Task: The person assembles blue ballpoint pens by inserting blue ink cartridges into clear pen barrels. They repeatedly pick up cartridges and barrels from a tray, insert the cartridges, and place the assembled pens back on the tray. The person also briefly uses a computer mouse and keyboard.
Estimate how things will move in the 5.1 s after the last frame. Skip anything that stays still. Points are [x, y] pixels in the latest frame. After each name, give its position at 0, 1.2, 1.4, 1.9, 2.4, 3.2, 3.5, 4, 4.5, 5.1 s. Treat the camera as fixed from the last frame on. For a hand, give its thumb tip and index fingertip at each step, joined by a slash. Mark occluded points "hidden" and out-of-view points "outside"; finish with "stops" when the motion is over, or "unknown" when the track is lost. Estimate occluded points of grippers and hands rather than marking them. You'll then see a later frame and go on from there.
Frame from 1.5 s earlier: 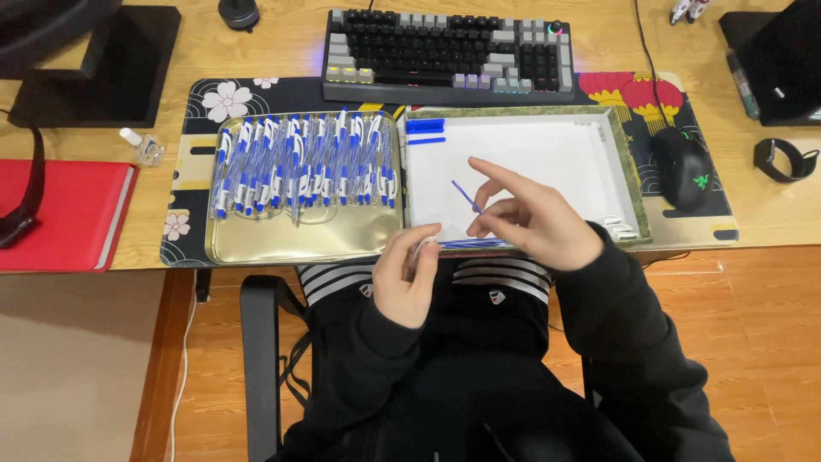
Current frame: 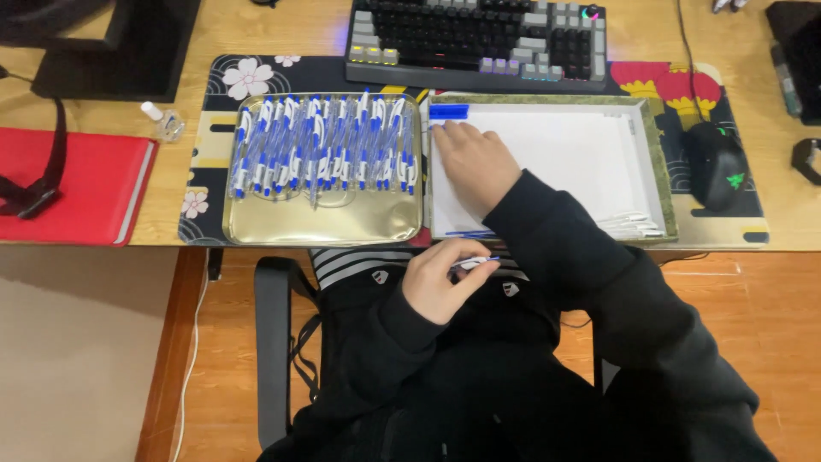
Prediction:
clear pen barrel with white clip: [470, 263] [443, 241] [445, 244] [446, 242] [459, 253] [352, 172] [407, 118] [397, 119] [397, 133] [397, 148]
blue pen plunger: hidden [473, 229] [488, 221] [474, 227] [490, 241] [336, 116] [376, 71] [373, 104] hidden hidden
left hand: [495, 264]/[488, 254] [460, 239]/[459, 222] [463, 239]/[464, 226] [463, 239]/[465, 226] [488, 250]/[489, 237] [338, 135]/[331, 106] [388, 77]/[379, 76] [388, 108]/[375, 101] [423, 193]/[422, 149] [453, 48]/[436, 32]
right hand: [452, 160]/[438, 134] [473, 228]/[460, 224] [475, 229]/[468, 218] [488, 221]/[494, 211] [495, 238]/[493, 232] [565, 221]/[539, 179] [557, 163]/[540, 140] [566, 156]/[550, 137] [548, 119]/[541, 101] [488, 22]/[474, 20]

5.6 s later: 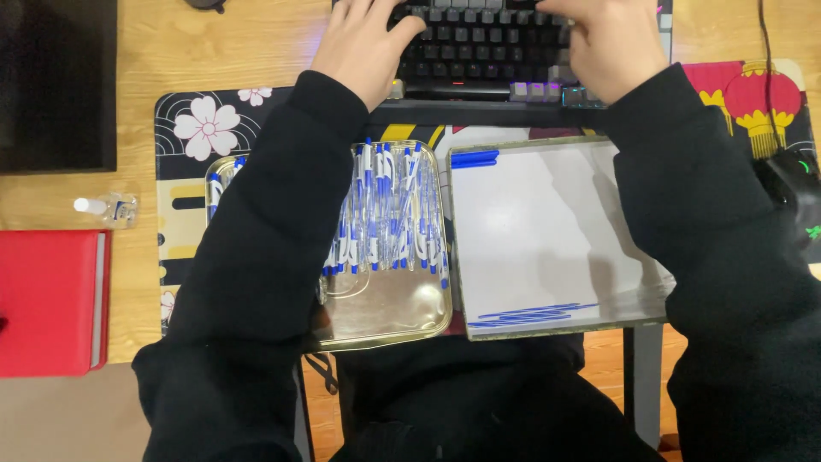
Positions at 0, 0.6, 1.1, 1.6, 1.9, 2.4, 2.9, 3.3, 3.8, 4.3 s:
right hand: [590, 16]/[551, 10] [520, 74]/[478, 60] [538, 63]/[507, 37] [553, 58]/[527, 24] [543, 66]/[522, 35] [470, 76]/[448, 56] [519, 57]/[482, 77] [492, 70]/[462, 54] [505, 59]/[481, 32] [560, 42]/[529, 2]

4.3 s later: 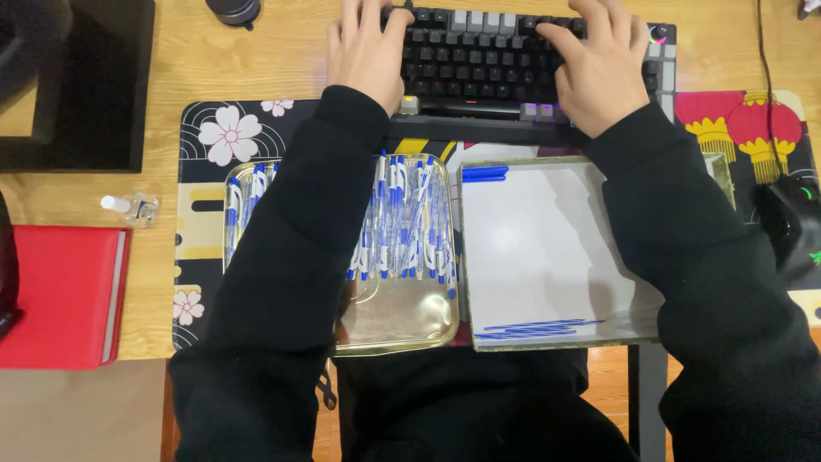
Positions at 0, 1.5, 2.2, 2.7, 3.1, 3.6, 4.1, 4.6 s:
clear pen barrel with white clip: hidden hidden [582, 349] [403, 383] [415, 433] [433, 436] [463, 399] [512, 412]
left hand: [379, 67]/[404, 21] [501, 280]/[525, 267] [567, 377]/[579, 348] [386, 397]/[388, 393] [350, 417]/[391, 408] [391, 410]/[418, 413] [481, 397]/[492, 368] [540, 414]/[548, 402]
right hand: [575, 64]/[547, 25] [679, 329]/[666, 318] [640, 223]/[645, 194] [676, 176]/[674, 174] [660, 184]/[668, 183] [662, 193]/[665, 184] [672, 197]/[665, 191] [573, 437]/[569, 443]

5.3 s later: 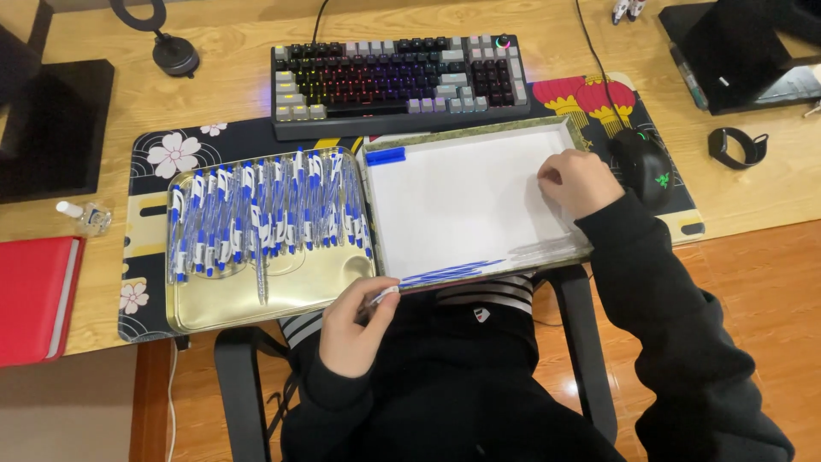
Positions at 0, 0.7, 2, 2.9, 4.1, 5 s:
clear pen barrel with white clip: [378, 299] [380, 301] [399, 309] [412, 318] stops
black computer mouse: [643, 168] [643, 168] [639, 154] [635, 140] [638, 139] [647, 148]
left hand: [393, 295]/[399, 283] [394, 302]/[400, 288] [416, 306]/[421, 295] [430, 320]/[435, 308] [428, 318]/[435, 306] [429, 313]/[436, 303]
right hand: [544, 180]/[544, 180] [538, 155]/[548, 162] [631, 154]/[660, 124] [622, 142]/[637, 114] [622, 142]/[638, 114] [688, 92]/[711, 59]

